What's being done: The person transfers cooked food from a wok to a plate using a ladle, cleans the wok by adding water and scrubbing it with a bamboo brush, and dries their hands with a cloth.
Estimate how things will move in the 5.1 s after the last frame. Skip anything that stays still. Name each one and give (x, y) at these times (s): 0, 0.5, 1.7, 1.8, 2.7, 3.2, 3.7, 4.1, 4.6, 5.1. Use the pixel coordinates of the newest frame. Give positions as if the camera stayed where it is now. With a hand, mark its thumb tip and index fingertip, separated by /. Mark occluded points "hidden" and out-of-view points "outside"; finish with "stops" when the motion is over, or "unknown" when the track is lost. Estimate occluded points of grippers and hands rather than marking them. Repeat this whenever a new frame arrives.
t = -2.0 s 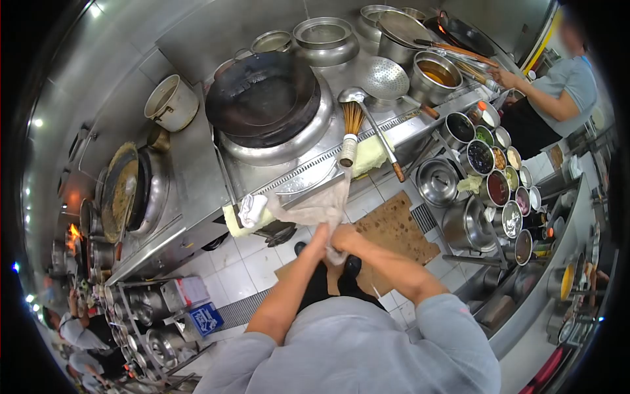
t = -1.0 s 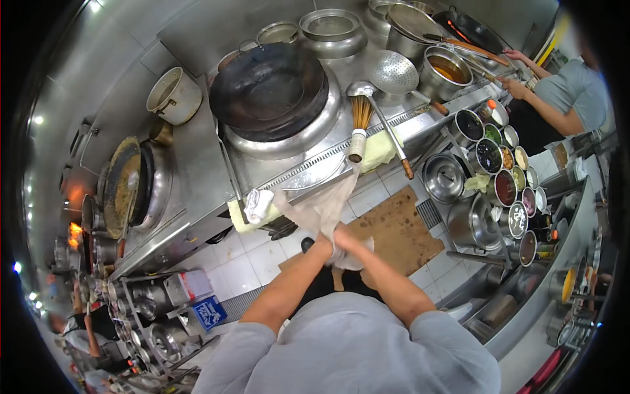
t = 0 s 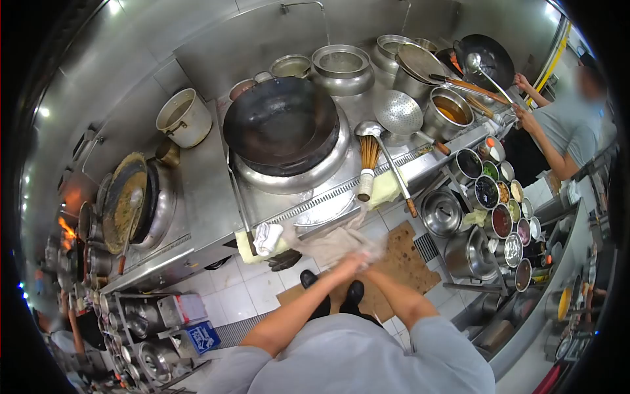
beige cloth: (337, 243) (299, 230) (311, 242) (316, 240) (331, 266) (335, 241) (328, 237) (335, 246) (319, 247) (278, 234)
long steel ladle: (390, 163) (390, 163) (399, 114) (410, 108) (312, 222) (293, 209) (315, 234) (308, 216) (336, 79) (388, 152)
left hand: (362, 250)/(362, 253) (292, 250)/(297, 239) (313, 244)/(307, 245) (320, 248)/(319, 248) (321, 277)/(318, 262) (332, 242)/(323, 238) (313, 216)/(319, 214) (327, 243)/(323, 242) (339, 284)/(342, 272) (250, 234)/(254, 226)
right hand: (350, 260)/(355, 258) (396, 228)/(400, 216) (389, 190)/(394, 192) (394, 196)/(398, 198) (347, 265)/(356, 262) (335, 264)/(338, 257) (355, 283)/(360, 277) (317, 223)/(315, 218) (320, 82)/(329, 73) (385, 190)/(392, 189)

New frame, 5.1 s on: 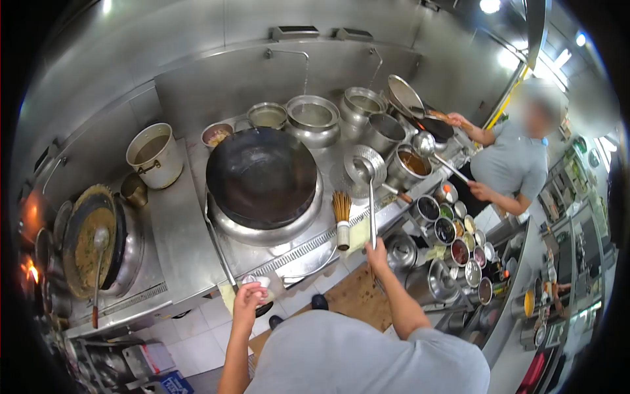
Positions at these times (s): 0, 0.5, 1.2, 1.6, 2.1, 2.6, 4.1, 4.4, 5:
bamboo wok brush: (343, 221) (343, 221) (348, 217) (330, 205) (285, 184) (279, 170) (284, 187) (257, 164) (259, 163)
left hand: (259, 290)/(260, 283) (278, 287)/(277, 283) (300, 278)/(299, 269) (284, 285)/(282, 277) (267, 293)/(262, 287) (222, 321)/(219, 316) (282, 231)/(279, 215) (285, 222)/(283, 219) (289, 219)/(288, 216)
right hand: (367, 240)/(372, 239) (377, 232)/(383, 224) (350, 221)/(353, 215) (331, 212)/(343, 197) (295, 183)/(292, 175) (285, 175)/(281, 160) (294, 193)/(289, 176) (263, 175)/(266, 156) (263, 171)/(270, 157)

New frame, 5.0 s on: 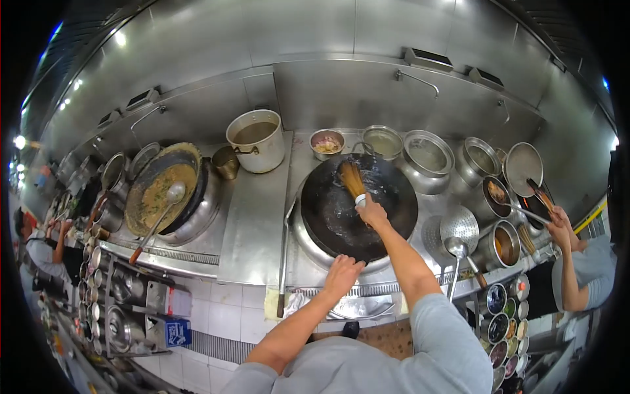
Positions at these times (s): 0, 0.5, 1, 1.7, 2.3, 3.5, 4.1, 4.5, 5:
bamboo wok brush: (358, 192) (356, 204) (346, 202) (338, 194) (339, 185) (368, 193) (379, 219) (362, 232) (360, 215)
left hand: (362, 267)/(363, 263) (356, 280)/(362, 258) (354, 283)/(361, 259) (346, 285)/(354, 260) (343, 283)/(349, 259) (356, 285)/(363, 259) (366, 289)/(371, 261) (364, 277)/(369, 258) (358, 277)/(366, 257)
right hand: (359, 203)/(371, 191) (359, 217)/(367, 203) (349, 220)/(358, 198) (341, 207)/(351, 193) (339, 204)/(343, 192) (366, 200)/(375, 187) (379, 226)/(386, 210) (367, 245)/(373, 226) (362, 229)/(370, 211)

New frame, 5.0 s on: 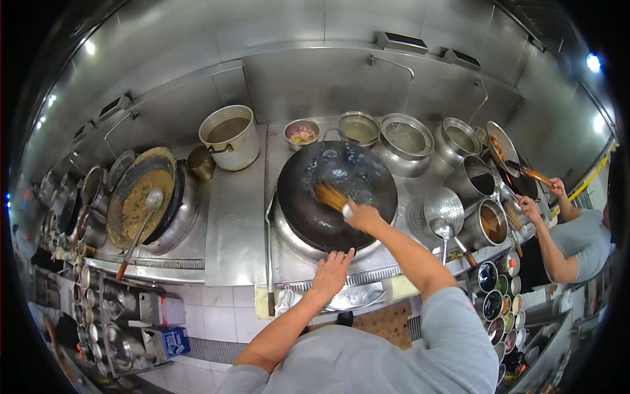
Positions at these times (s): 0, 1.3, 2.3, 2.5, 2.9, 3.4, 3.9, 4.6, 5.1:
bamboo wok brush: (342, 205) (369, 209) (341, 194) (319, 200) (322, 174) (346, 180) (354, 175) (413, 200) (351, 265)
large black wok: (337, 196) (337, 196) (337, 196) (337, 196) (337, 196) (337, 196) (337, 196) (341, 198) (337, 211)
left hand: (345, 269)/(351, 248) (352, 261)/(348, 254) (338, 268)/(341, 250) (338, 265)/(342, 250) (336, 260)/(345, 249) (340, 259)/(348, 250) (335, 267)/(341, 249) (347, 260)/(350, 249) (329, 281)/(321, 283)
right hand: (345, 218)/(351, 199) (375, 218)/(378, 200) (347, 202)/(348, 186) (325, 212)/(330, 191) (322, 184)/(331, 167) (349, 193)/(356, 176) (351, 188)/(365, 171) (426, 223)/(430, 198) (368, 278)/(364, 254)

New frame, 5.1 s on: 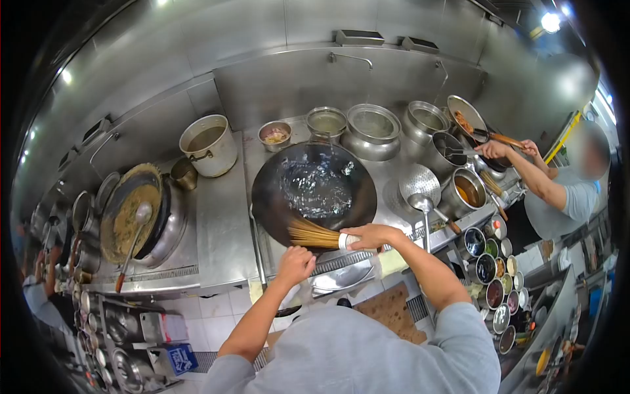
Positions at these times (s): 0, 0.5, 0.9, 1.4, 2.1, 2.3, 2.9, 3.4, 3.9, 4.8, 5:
long steel ladle: (427, 236) (427, 236) (427, 236) (427, 236) (431, 212) (417, 156) (388, 141) (398, 196) (419, 221) (426, 231) (426, 231)
bamboo wok brush: (333, 239) (363, 234) (394, 179) (383, 235) (383, 238) (383, 238) (383, 238) (383, 238) (383, 238) (402, 220) (377, 223)
large black wok: (314, 195) (329, 181) (316, 202) (316, 188) stops
left hand: (314, 256)/(307, 259) (339, 196)/(329, 198) (315, 228)/(305, 235) (334, 240)/(324, 244) (334, 248)/(331, 229) (328, 253)/(327, 234) (292, 283)/(286, 279) (332, 251)/(327, 227) (335, 254)/(334, 228) (332, 254)/(334, 228) (330, 257)/(331, 232)
right hand: (349, 246)/(343, 226) (378, 236)/(369, 227) (396, 181)/(397, 181) (382, 241)/(392, 236) (416, 235)/(417, 233) (405, 184)/(406, 186) (391, 149)/(387, 149) (416, 218)/(408, 215) (409, 243)/(421, 231) (406, 233)/(409, 224) (379, 232)/(391, 219)

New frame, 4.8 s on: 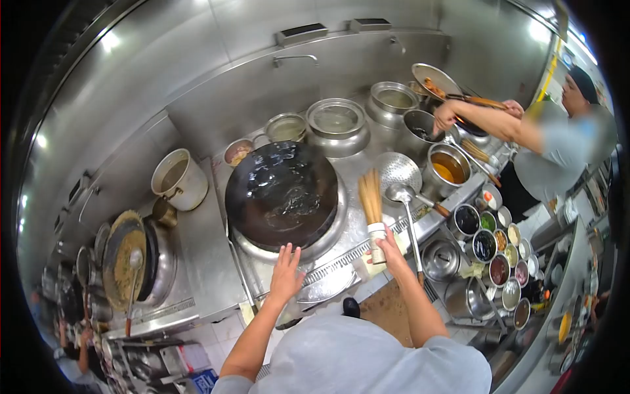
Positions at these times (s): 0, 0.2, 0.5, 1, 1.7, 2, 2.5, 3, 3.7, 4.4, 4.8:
bamboo wok brush: (374, 219) (353, 224) (329, 188) (291, 215) (255, 206) (272, 205) (287, 209) (273, 174) (337, 193) (308, 266) (338, 221)
large black wok: (282, 195) (282, 195) (282, 195) (282, 195) (282, 195) (282, 195) (282, 195) (282, 195) (281, 198) (285, 218) (285, 203)
left hand: (303, 271)/(298, 245) (301, 274)/(296, 250) (296, 268)/(292, 246) (292, 251)/(289, 252) (285, 252)/(282, 252) (287, 253)/(284, 253) (290, 257)/(287, 249) (283, 272)/(278, 249) (293, 252)/(288, 256) (274, 267)/(264, 273) (277, 225)/(266, 230)
right hand: (377, 235)/(381, 223) (355, 234)/(365, 218) (341, 208)/(340, 180) (296, 224)/(292, 203) (258, 202)/(263, 184) (272, 214)/(275, 195) (293, 215)/(297, 197) (265, 186)/(278, 168) (349, 211)/(347, 185) (320, 273)/(312, 257) (348, 232)/(346, 213)

